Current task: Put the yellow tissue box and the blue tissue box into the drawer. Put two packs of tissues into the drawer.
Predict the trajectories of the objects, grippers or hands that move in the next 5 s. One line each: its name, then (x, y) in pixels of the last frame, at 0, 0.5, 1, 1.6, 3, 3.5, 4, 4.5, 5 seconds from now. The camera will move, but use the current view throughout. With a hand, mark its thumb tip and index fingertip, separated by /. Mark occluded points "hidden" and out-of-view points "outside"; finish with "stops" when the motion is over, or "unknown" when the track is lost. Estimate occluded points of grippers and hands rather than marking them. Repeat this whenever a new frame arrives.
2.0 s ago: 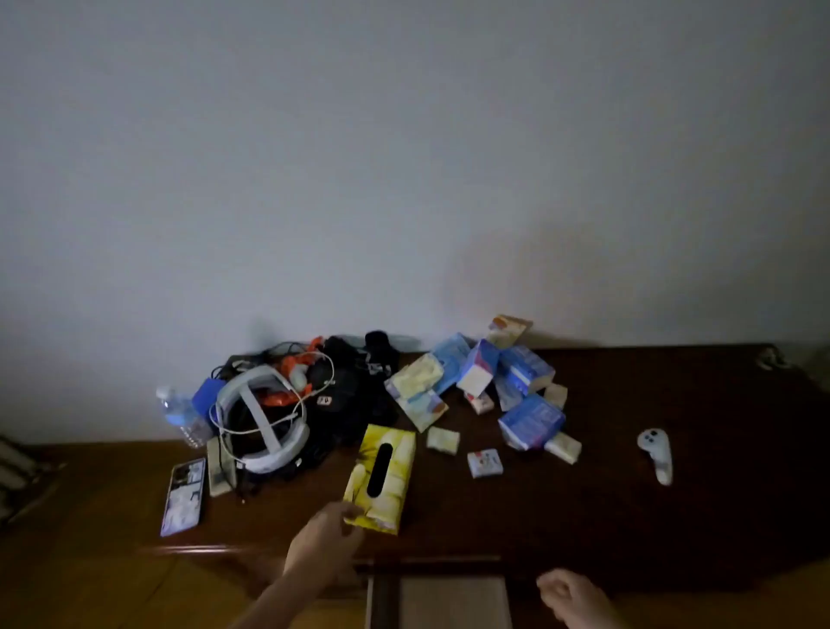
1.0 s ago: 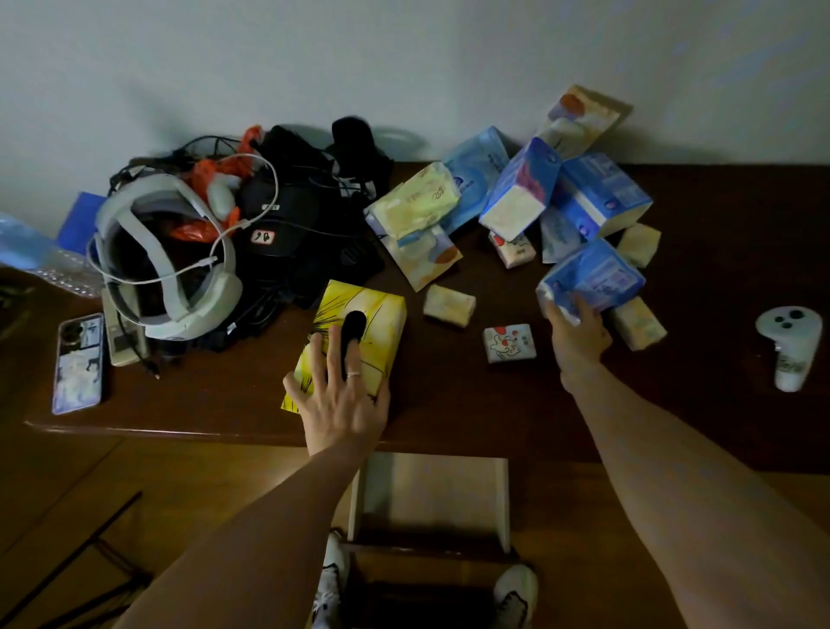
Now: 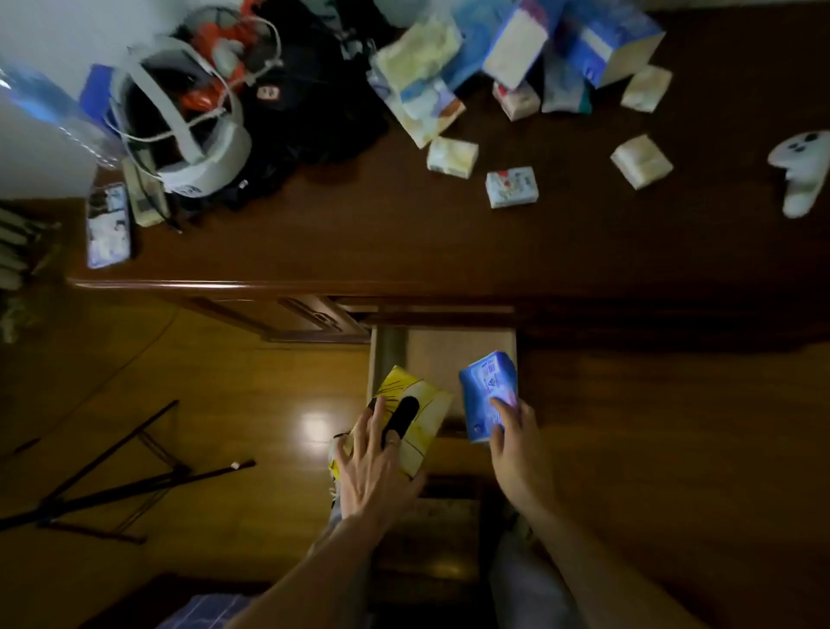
yellow tissue box: (399, 419) (410, 380) (411, 385) (404, 398) (395, 409) stops
blue soft tissue pack: (489, 393) (473, 400) (458, 398) (439, 426) (429, 430) stops
pale yellow tissue pack: (418, 52) (418, 52) (418, 52) (418, 52) (418, 52) (418, 52) (418, 52) (428, 103) (441, 336)
small blue-white cartoon tissue pack: (512, 187) (512, 187) (512, 187) (512, 187) (512, 187) (512, 187) (512, 187) (489, 199) (478, 371)
left hand: (422, 473)/(393, 440) (428, 411)/(407, 393) (422, 402)/(403, 388) (404, 413)/(397, 402) (399, 391)/(398, 373) (396, 273)/(399, 257) (424, 117)/(419, 92) (437, 160)/(431, 141) (433, 376)/(436, 371)
right hand: (492, 430)/(493, 402) (480, 406)/(477, 390) (467, 398)/(462, 384) (443, 408)/(440, 391) (436, 397)/(446, 372) (478, 264)/(483, 236) (478, 214)/(489, 219) (475, 210)/(496, 171) (468, 356)/(480, 340)

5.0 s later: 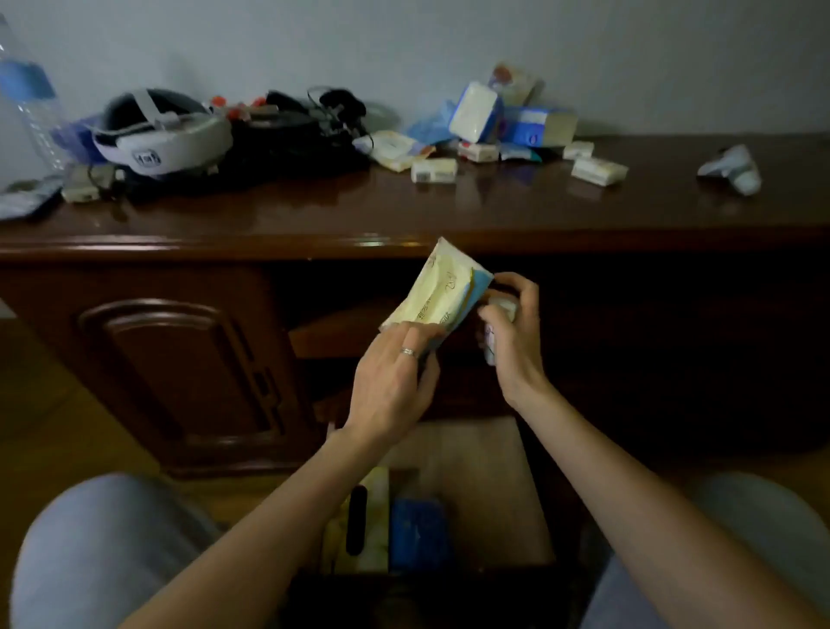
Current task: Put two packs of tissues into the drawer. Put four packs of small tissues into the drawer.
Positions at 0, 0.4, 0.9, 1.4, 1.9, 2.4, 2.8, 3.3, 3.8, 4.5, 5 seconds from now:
pale yellow tissue pack: (438, 293) (432, 458) (418, 528) stops
small blue-white cartoon tissue pack: (497, 327) (474, 485) (457, 508) (444, 527) (479, 546) (475, 542) (492, 548) (514, 555) stops
small yellow-white tissue pack: (434, 170) (434, 170) (434, 170) (434, 170) (434, 170) (434, 170) (434, 170) (434, 170) (434, 170) (468, 171) (487, 169)
left hand: (431, 355)/(436, 332) (435, 500)/(434, 479) (403, 536)/(406, 532) (419, 562)/(408, 509) (415, 538)/(410, 510) (406, 550)/(396, 534) (413, 555)/(394, 511) (410, 476)/(404, 457) (430, 198)/(431, 176) (487, 166)/(462, 158) (502, 171)/(491, 145)
right hand: (480, 302)/(492, 280) (444, 463)/(447, 460) (428, 537)/(446, 512) (431, 539)/(428, 513) (447, 521)/(462, 499) (482, 543)/(466, 525) (506, 557)/(505, 557) (483, 445)/(463, 447) (487, 213)/(490, 205) (557, 154)/(585, 129) (551, 164)/(565, 158)

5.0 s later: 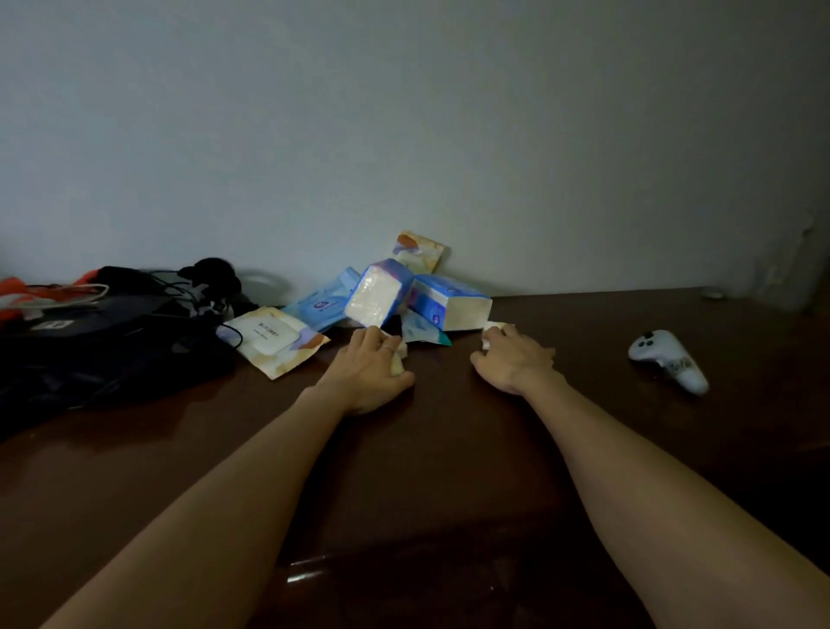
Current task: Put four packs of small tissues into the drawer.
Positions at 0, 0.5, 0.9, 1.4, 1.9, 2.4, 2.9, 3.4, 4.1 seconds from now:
small yellow-white tissue pack: (396, 363) (380, 467) hidden hidden hidden hidden hidden hidden hidden
small red-white cartoon tissue pack: (401, 348) (385, 408) (385, 408) (425, 429) outside outside outside outside outside
small cream tissue pack: hidden (499, 470) (543, 575) (532, 610) outside outside outside outside outside
small cream tissue pack: (493, 332) (462, 442) (500, 506) (498, 523) outside outside outside stops
left hand: (415, 373)/(399, 333) (403, 481)/(378, 446) (395, 417)/(347, 358) (433, 444)/(409, 415) outside outside outside outside outside
right hand: (473, 353)/(487, 340) (464, 472)/(479, 436) (506, 522)/(503, 481) (492, 539)/(504, 515) outside outside outside outside outside

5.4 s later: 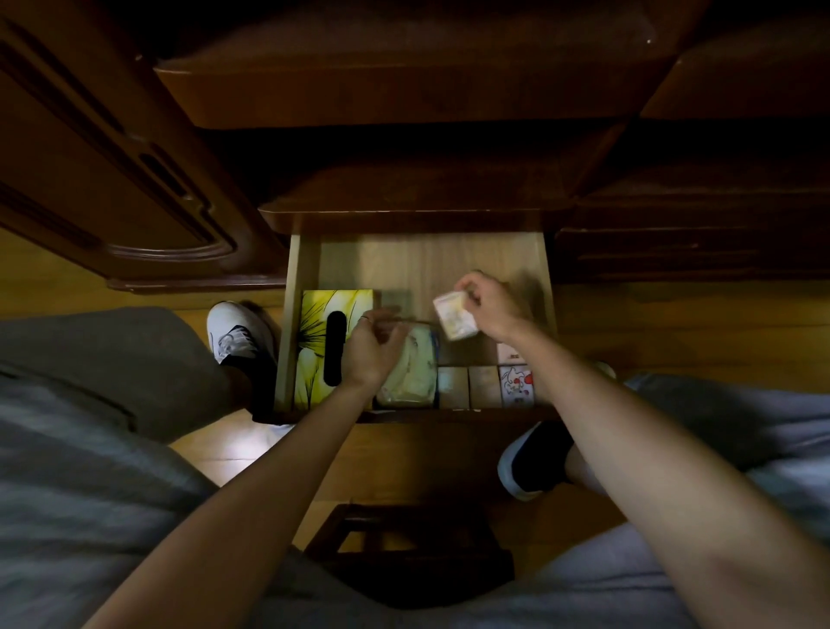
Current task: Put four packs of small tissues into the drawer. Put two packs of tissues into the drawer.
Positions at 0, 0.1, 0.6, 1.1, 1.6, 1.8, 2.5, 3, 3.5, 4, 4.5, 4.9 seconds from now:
small yellow-white tissue pack: (455, 315) (477, 322) (480, 345) stops
flat cream wet wipes pack: outside outside outside outside outside outside outside outside (454, 226) (449, 306) (415, 297) (490, 267)
blue and pink soft tissue pack: outside outside outside outside outside outside outside outside (548, 105) (498, 252) (521, 275) (607, 287)
left hand: (405, 325)/(395, 318) (401, 336)/(395, 327) (410, 358)/(411, 342) (413, 281)/(422, 270) outside outside outside outside (467, 275)/(486, 251) (459, 319)/(452, 295) (402, 296)/(392, 270) (484, 275)/(484, 279)
right hand: (464, 300)/(454, 291) (489, 305)/(483, 296) (491, 343)/(496, 321) (501, 239)/(486, 230) outside outside outside unknown

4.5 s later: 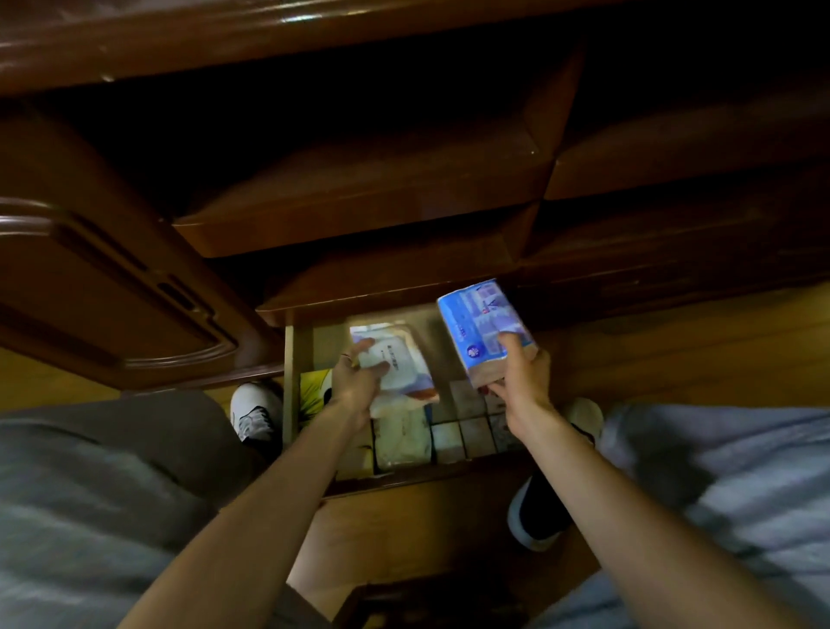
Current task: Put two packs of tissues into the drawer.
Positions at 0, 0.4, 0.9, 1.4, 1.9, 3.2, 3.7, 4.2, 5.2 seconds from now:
flat cream wet wipes pack: (393, 364) (452, 332) (464, 345) (426, 345) stops
blue and pink soft tissue pack: (485, 331) (562, 328) (525, 323) (441, 334) (350, 339) (342, 339) (347, 335) (395, 344) (336, 339)
left hand: (386, 365)/(375, 343) (456, 335)/(458, 339) (446, 356)/(440, 352) (354, 355)/(354, 341) (319, 397)/(293, 361) (323, 398)/(307, 364) (323, 402)/(306, 367) (359, 369)/(320, 332) (333, 392)/(306, 357)
right hand: (497, 335)/(510, 341) (572, 338)/(582, 356) (537, 334)/(555, 347) (455, 330)/(480, 348) (369, 319)/(384, 319) (354, 343)/(377, 335) (380, 361)/(374, 309) (424, 324)/(418, 335) (359, 337)/(380, 323)

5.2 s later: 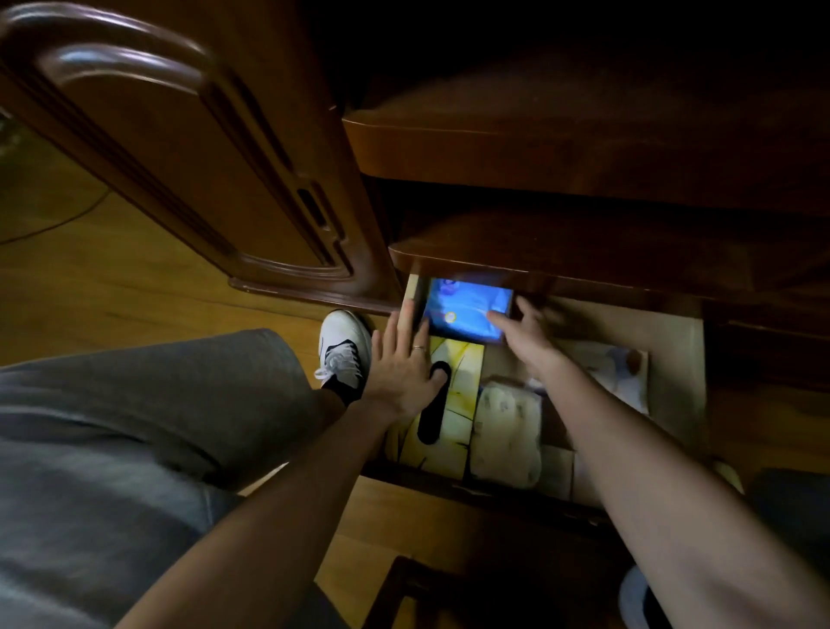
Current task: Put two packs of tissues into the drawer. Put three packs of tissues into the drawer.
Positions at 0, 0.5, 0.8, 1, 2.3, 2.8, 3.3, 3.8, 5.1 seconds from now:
blue and pink soft tissue pack: (468, 310) (458, 316) (473, 358) stops
light blue wet wipes pack: hidden hidden hidden hidden outside outside hidden hidden (502, 345)
left hand: (445, 369)/(424, 316) (448, 373)/(433, 326) (436, 372)/(422, 312) (470, 334)/(473, 295) outside outside outside outside (465, 376)/(463, 362)
right hand: (487, 311)/(513, 299) (479, 320)/(502, 309) (500, 335)/(515, 318) (574, 312)/(571, 289) outside outside outside outside (612, 407)/(609, 356)

